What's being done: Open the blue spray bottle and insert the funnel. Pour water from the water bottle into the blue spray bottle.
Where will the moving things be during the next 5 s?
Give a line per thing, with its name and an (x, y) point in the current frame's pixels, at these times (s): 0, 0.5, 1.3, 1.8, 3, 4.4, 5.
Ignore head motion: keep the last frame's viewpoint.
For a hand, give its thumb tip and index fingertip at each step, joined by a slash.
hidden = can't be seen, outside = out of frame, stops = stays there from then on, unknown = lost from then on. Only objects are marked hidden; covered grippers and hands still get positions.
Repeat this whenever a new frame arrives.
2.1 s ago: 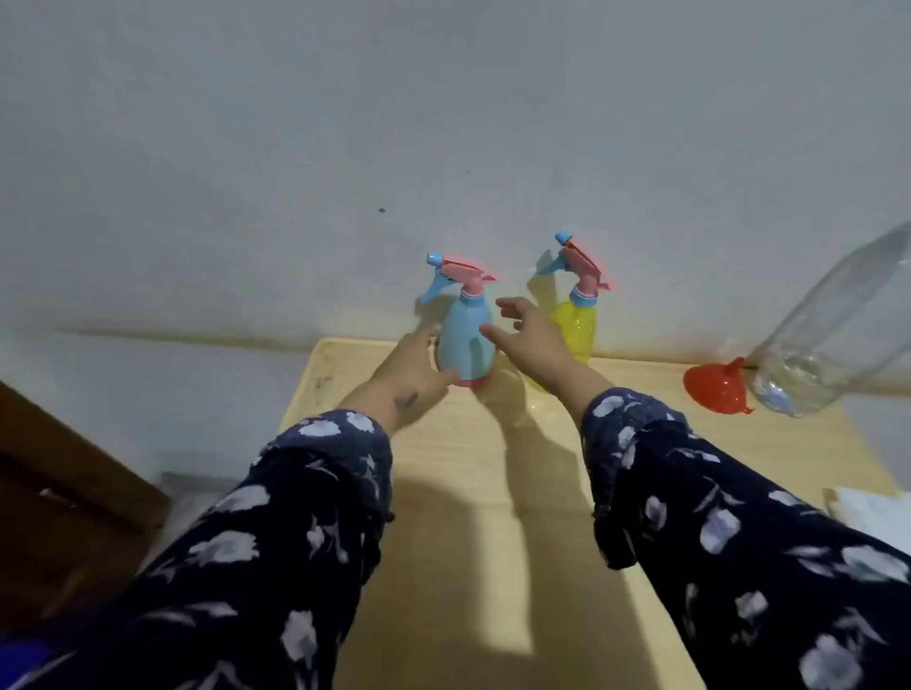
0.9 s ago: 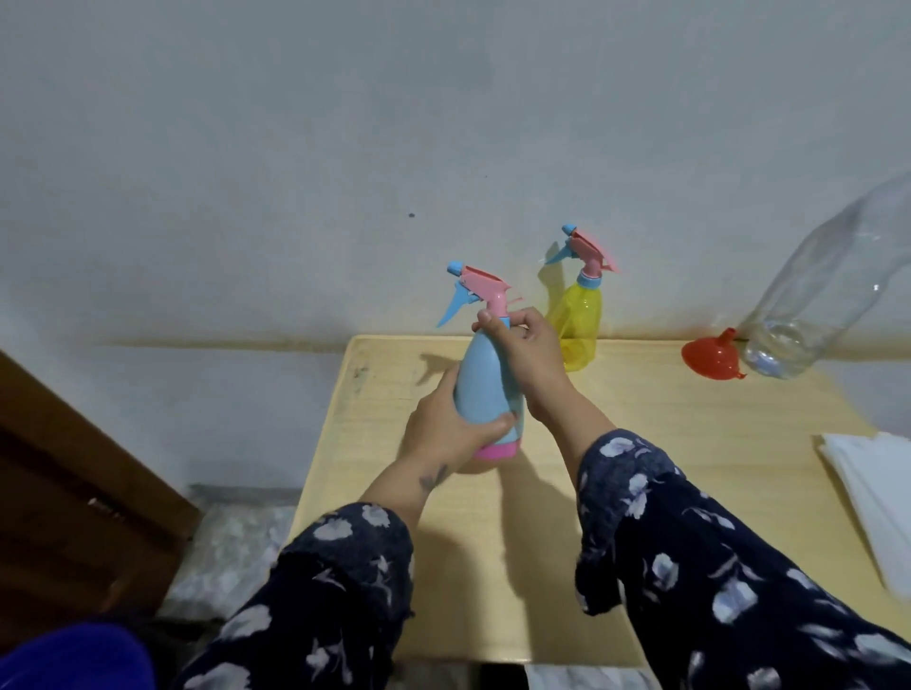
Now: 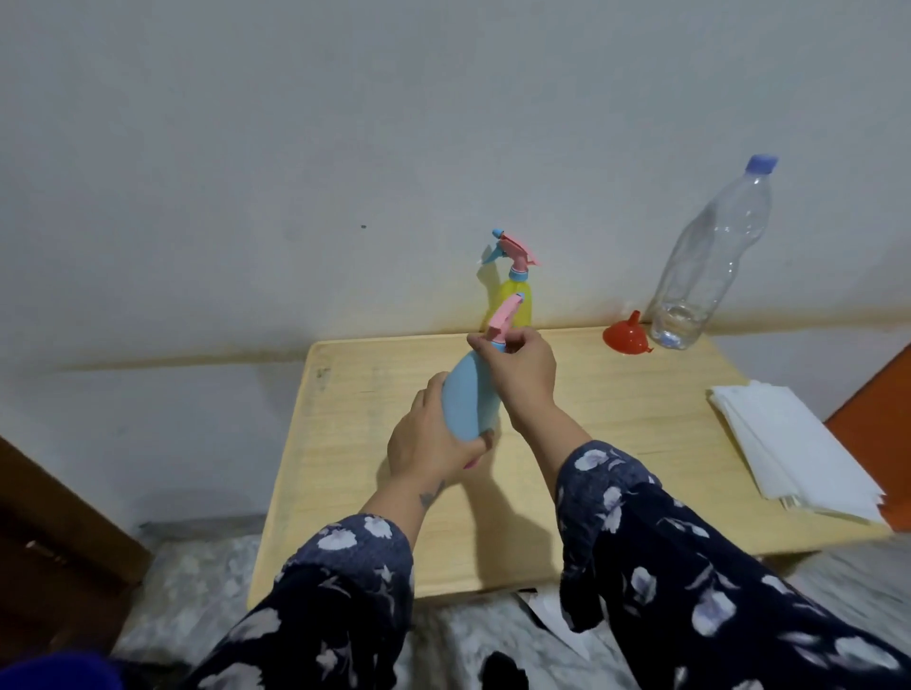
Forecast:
blue spray bottle body: (468, 403) (520, 425) (515, 432) stops
pink and blue spray nozzle: (504, 316) (541, 328) (636, 408) (625, 418) stops
red funnel: (626, 334) (626, 334) (626, 334) (626, 334) (614, 344) (513, 365) (523, 367)
left hand: (491, 433)/(453, 376) (548, 456)/(504, 402) (553, 457)/(499, 408) (559, 456)/(498, 407) (557, 451)/(509, 402) (540, 435)/(498, 390) (473, 332)/(470, 310)
right hand: (471, 333)/(493, 337) (531, 362)/(547, 318) (633, 429)/(628, 398) (630, 410)/(631, 402) (604, 352)/(625, 327) (490, 380)/(494, 339) (592, 349)/(588, 329)

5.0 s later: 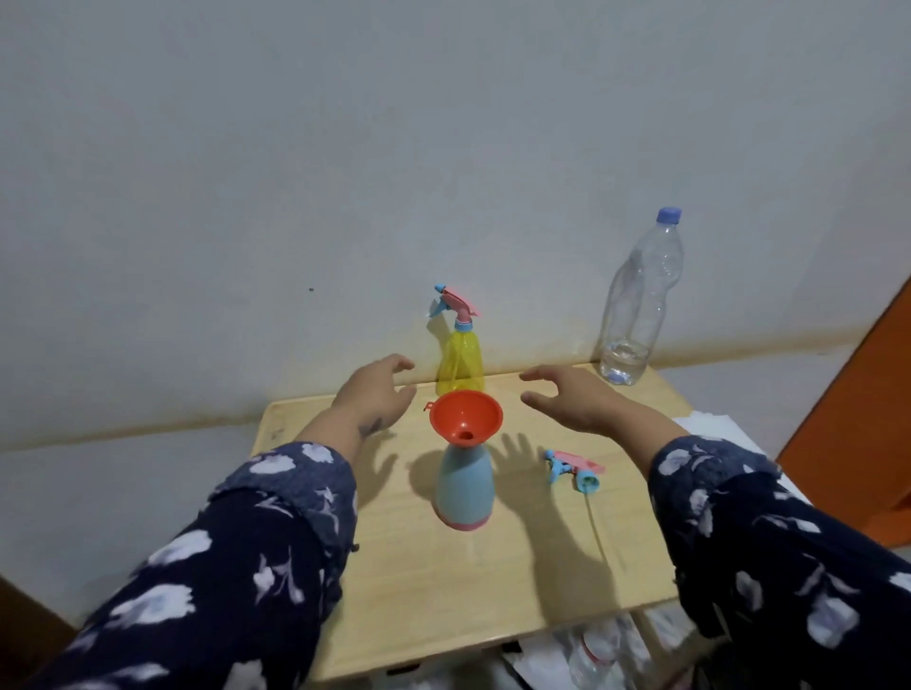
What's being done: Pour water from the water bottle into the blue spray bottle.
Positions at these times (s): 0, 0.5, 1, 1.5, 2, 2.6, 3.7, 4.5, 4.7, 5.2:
clear plastic water bottle: (641, 302) (641, 302) (649, 290) (647, 285) (663, 359) (697, 398) (696, 403) (696, 398) stops
blue bottle cap: (669, 215) (669, 215) (667, 216) (661, 212) (681, 264) (722, 293) (731, 285) (705, 517) (695, 534) (693, 536)
left hand: (412, 385)/(410, 363) (577, 347)/(570, 322) (651, 327)/(617, 305) (651, 331)/(617, 306) (656, 419)/(622, 380) (735, 390)/(644, 335) (746, 353)/(679, 300) (740, 359)/(683, 305) stops
right hand: (522, 394)/(521, 375) (643, 361)/(644, 340) (643, 303)/(666, 280) (639, 298)/(659, 277) (656, 374)/(681, 347) (715, 319)/(744, 294) (733, 281)/(700, 279) (698, 519)/(694, 505) (682, 541)/(683, 518) (651, 424)/(719, 365)

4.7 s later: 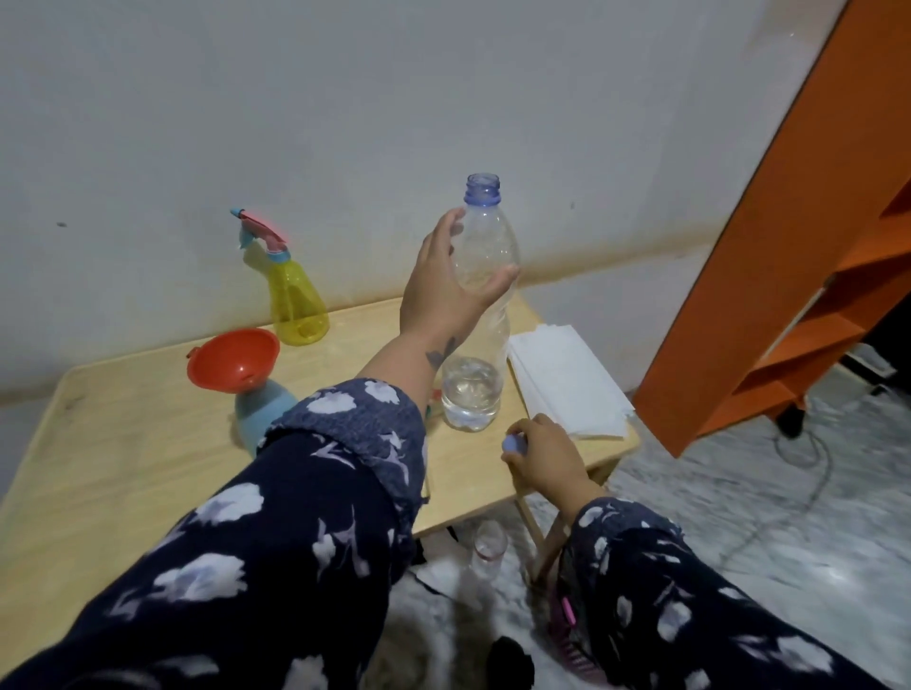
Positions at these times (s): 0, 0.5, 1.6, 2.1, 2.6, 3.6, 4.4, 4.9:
blue spray bottle body: (262, 414) (262, 414) (281, 421) stops
clear plastic water bottle: (477, 310) (481, 305) (410, 338) (381, 346) (376, 330) (390, 311) (387, 309) (403, 320)
left hand: (512, 267)/(462, 210) (514, 268)/(465, 213) (276, 402)/(212, 406) (279, 400)/(241, 392) stops
right hand: (503, 453)/(510, 431) (444, 344)/(515, 274) (394, 368)/(333, 265) (387, 375)/(314, 284) (392, 348)/(299, 272) (403, 327)/(301, 261) (399, 327)/(297, 263) (380, 340)/(332, 231)

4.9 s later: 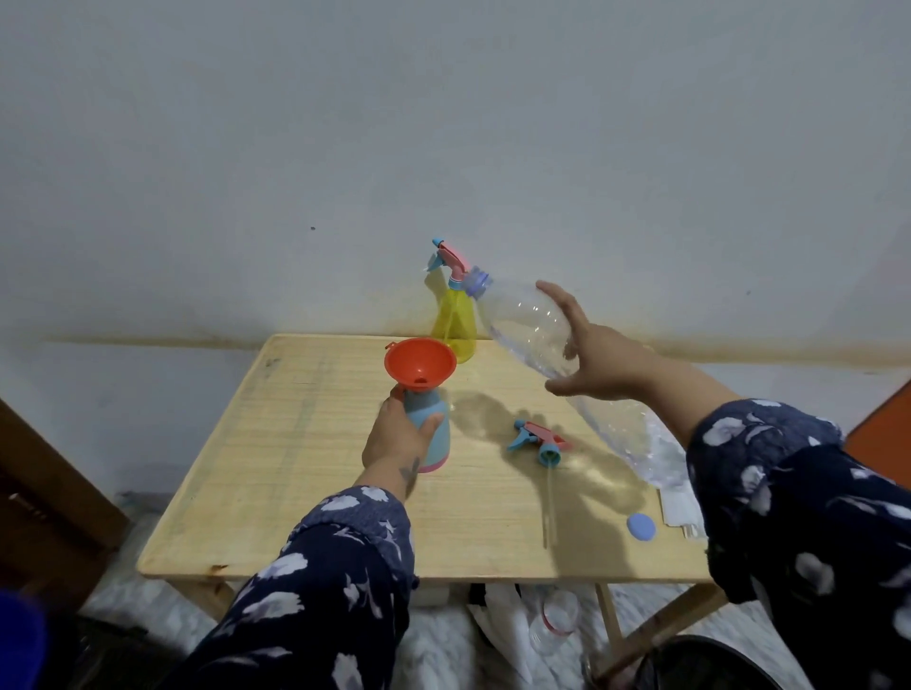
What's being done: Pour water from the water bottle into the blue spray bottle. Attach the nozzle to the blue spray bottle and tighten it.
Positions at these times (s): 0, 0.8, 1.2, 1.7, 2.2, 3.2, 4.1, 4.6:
blue spray bottle body: (428, 427) (426, 428) (427, 427) (425, 428) (419, 420) (424, 419) (421, 419) (428, 399)
pink and blue spray nozzle: (541, 438) (541, 438) (541, 438) (541, 438) (541, 438) (541, 438) (508, 289) (476, 202)
red funnel: (420, 363) (420, 363) (420, 363) (420, 363) (429, 351) (532, 386) (524, 390) (524, 390)
clear plastic water bottle: (576, 373) (651, 331) (653, 337) (643, 326) stops
left hand: (438, 409)/(407, 392) (439, 415)/(406, 396) (441, 414)/(410, 397) (437, 416)/(407, 392) (443, 421)/(411, 384) (448, 444)/(416, 392) (443, 428)/(419, 377) (450, 408)/(425, 355)
right hand: (552, 385)/(539, 281) (608, 336)/(700, 296) (600, 366)/(701, 322) (442, 414)/(485, 359) (397, 366)/(459, 332) (536, 398)/(556, 372) (497, 304)/(522, 291) (464, 221)/(494, 204)

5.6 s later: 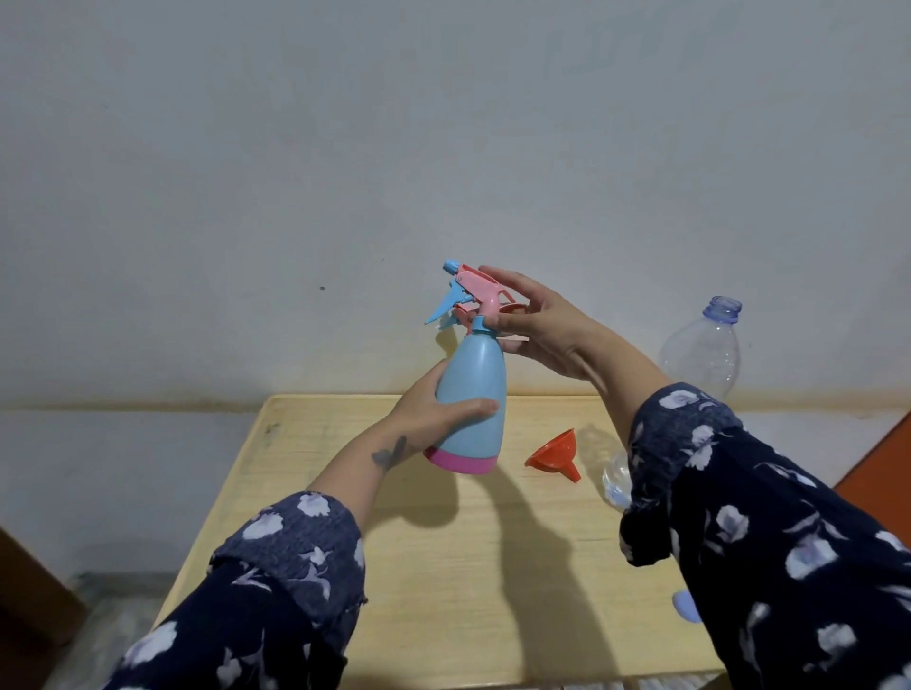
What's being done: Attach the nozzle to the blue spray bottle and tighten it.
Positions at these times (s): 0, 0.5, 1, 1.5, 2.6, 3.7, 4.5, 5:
blue spray bottle body: (470, 401) (467, 415) (461, 440) (459, 461) (488, 559) outside outside (410, 498)
pink and blue spray nozzle: (477, 290) (492, 309) (480, 348) (478, 367) (513, 454) outside (544, 630) (404, 390)
left hand: (499, 403)/(482, 367) (495, 416)/(478, 378) (489, 448)/(461, 400) (489, 465)/(452, 419) (516, 572)/(462, 500) outside (470, 672)/(443, 664) (436, 511)/(397, 469)
right hand: (482, 329)/(472, 275) (457, 333)/(473, 278) (464, 370)/(463, 329) (463, 391)/(462, 342) (485, 439)/(532, 391) outside/(557, 674) (508, 586)/(494, 549) (368, 420)/(414, 388)

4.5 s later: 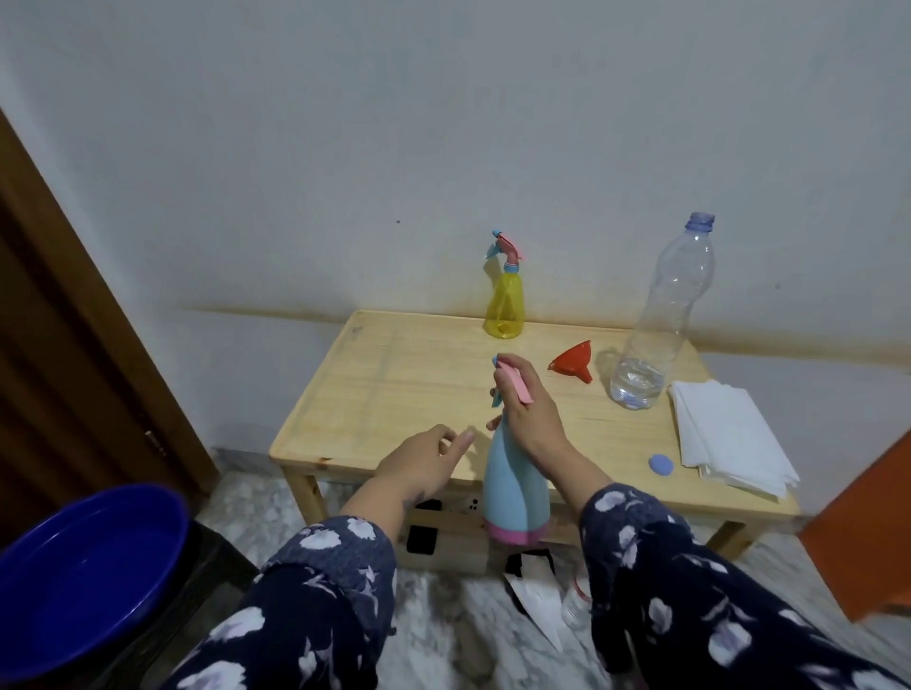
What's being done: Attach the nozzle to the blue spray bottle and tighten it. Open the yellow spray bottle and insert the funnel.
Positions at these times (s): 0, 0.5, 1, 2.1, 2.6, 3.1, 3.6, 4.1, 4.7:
blue spray bottle body: (515, 481) (447, 348) (440, 305) stops
pink and blue spray nozzle: (511, 383) (447, 270) (440, 250) stops
yellow spray bottle body: (505, 306) (505, 306) (505, 306) (505, 306) (503, 303) (493, 311) (480, 324) (481, 347) (450, 350)
pink and blue spray nozzle: (507, 249) (507, 249) (507, 249) (507, 249) (509, 247) (492, 241) (493, 241) (495, 258) (564, 275)
left hand: (471, 427)/(459, 439) (463, 354)/(440, 332) (444, 316)/(430, 285) (464, 332)/(461, 318) (512, 318)/(493, 290) (509, 307)/(482, 285) (490, 333)/(467, 296) (493, 358)/(465, 319) (462, 371)/(432, 332)
right hand: (496, 369)/(492, 357) (421, 288)/(456, 280) (430, 287)/(446, 275) (497, 305)/(506, 297) (501, 265)/(514, 264) (492, 254)/(497, 255) (479, 260)/(485, 267) (491, 276)/(503, 252) (568, 284)/(578, 267)

